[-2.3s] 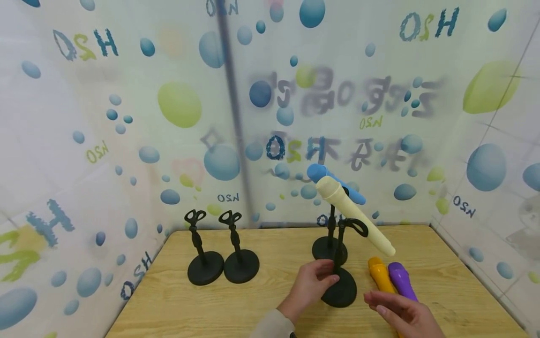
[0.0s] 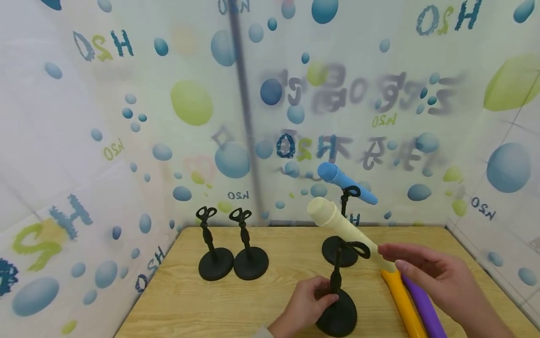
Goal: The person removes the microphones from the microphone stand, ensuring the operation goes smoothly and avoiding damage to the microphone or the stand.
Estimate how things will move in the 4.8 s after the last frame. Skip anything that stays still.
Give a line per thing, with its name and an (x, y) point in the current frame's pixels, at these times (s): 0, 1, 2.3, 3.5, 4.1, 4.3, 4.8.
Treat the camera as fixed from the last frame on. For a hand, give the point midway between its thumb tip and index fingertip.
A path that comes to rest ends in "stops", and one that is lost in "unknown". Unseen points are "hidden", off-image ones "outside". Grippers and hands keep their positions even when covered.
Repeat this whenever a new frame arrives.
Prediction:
cream microphone: (349, 234) (349, 242) (343, 244) (321, 235) (310, 230) (307, 228) (294, 224)
left hand: (334, 292) (334, 304) (336, 307) stops
right hand: (385, 252) (349, 234) (329, 240) (309, 233) (298, 228) (294, 227) (281, 224)

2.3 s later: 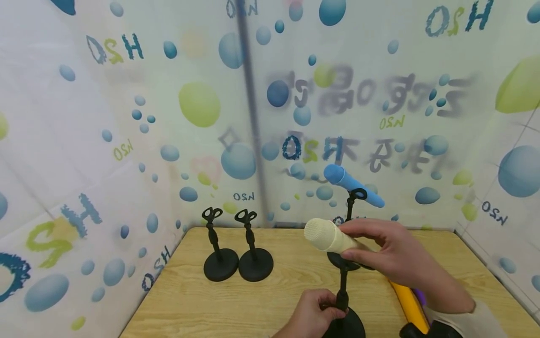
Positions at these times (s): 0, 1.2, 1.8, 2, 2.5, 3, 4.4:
cream microphone: (349, 247) (327, 238) (316, 232) (313, 231) (300, 226) (305, 217) (379, 231)
right hand: (335, 243) (315, 235) (304, 230) (300, 229) (287, 226) (293, 217) (363, 223)

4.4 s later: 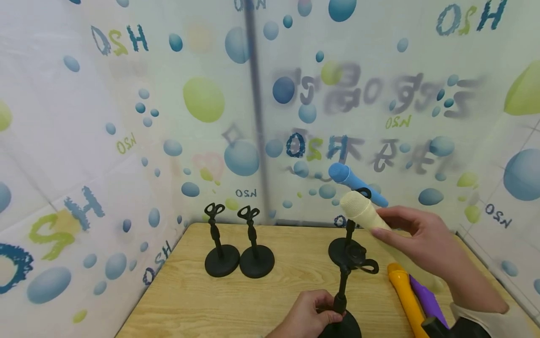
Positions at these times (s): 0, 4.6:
cream microphone: (385, 232) (452, 306)
right hand: (368, 223) (461, 301)

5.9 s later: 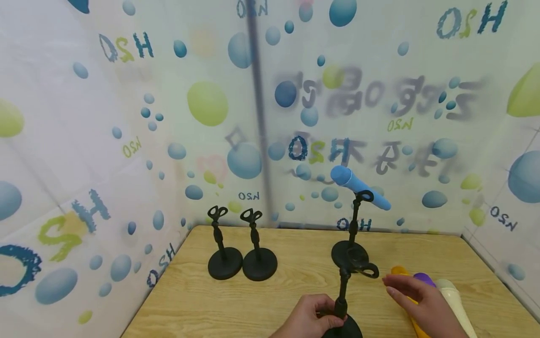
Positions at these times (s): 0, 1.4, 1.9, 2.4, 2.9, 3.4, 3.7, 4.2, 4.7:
right hand: (381, 283) (337, 294) (330, 296) (327, 298) (328, 297) (328, 297) (331, 300) (329, 296) (333, 299)

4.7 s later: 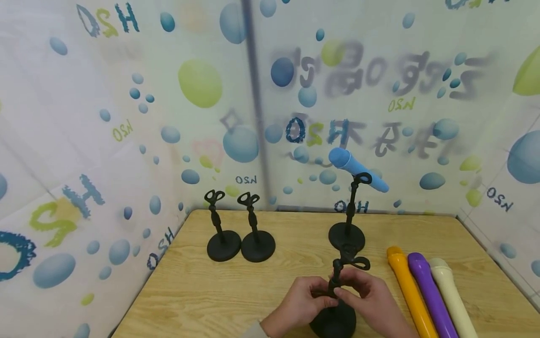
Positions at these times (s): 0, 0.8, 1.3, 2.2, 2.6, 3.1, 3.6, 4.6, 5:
black microphone stand: (334, 287) (334, 287) (334, 287) (331, 288) (319, 284) (299, 278) (278, 274) (226, 275) (211, 277)
left hand: (333, 297) (334, 297) (335, 298) (331, 297) (320, 291) (301, 286) (279, 282) (229, 283) (214, 285)
right hand: (329, 281) (350, 249) (348, 257) (349, 263) (346, 260) (329, 261) (311, 264) (282, 278) (274, 282)

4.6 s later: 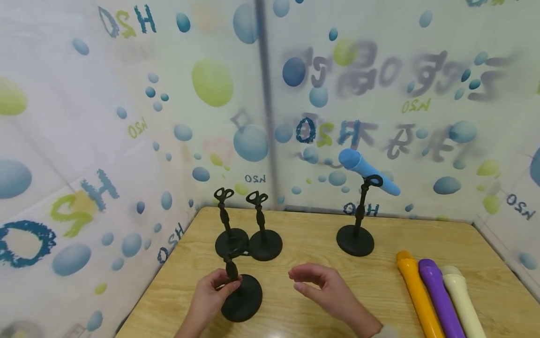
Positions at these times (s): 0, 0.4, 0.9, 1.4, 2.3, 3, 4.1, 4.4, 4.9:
black microphone stand: (233, 272) (218, 273) (211, 269) (208, 259) (209, 254) stops
left hand: (235, 280) (221, 281) (213, 276) (209, 265) (209, 258) (204, 271) (270, 274) (291, 270) (319, 275)
right hand: (288, 278) (280, 281) (277, 282) (278, 285) (282, 286) (288, 285) (327, 279) (344, 281) (368, 287)

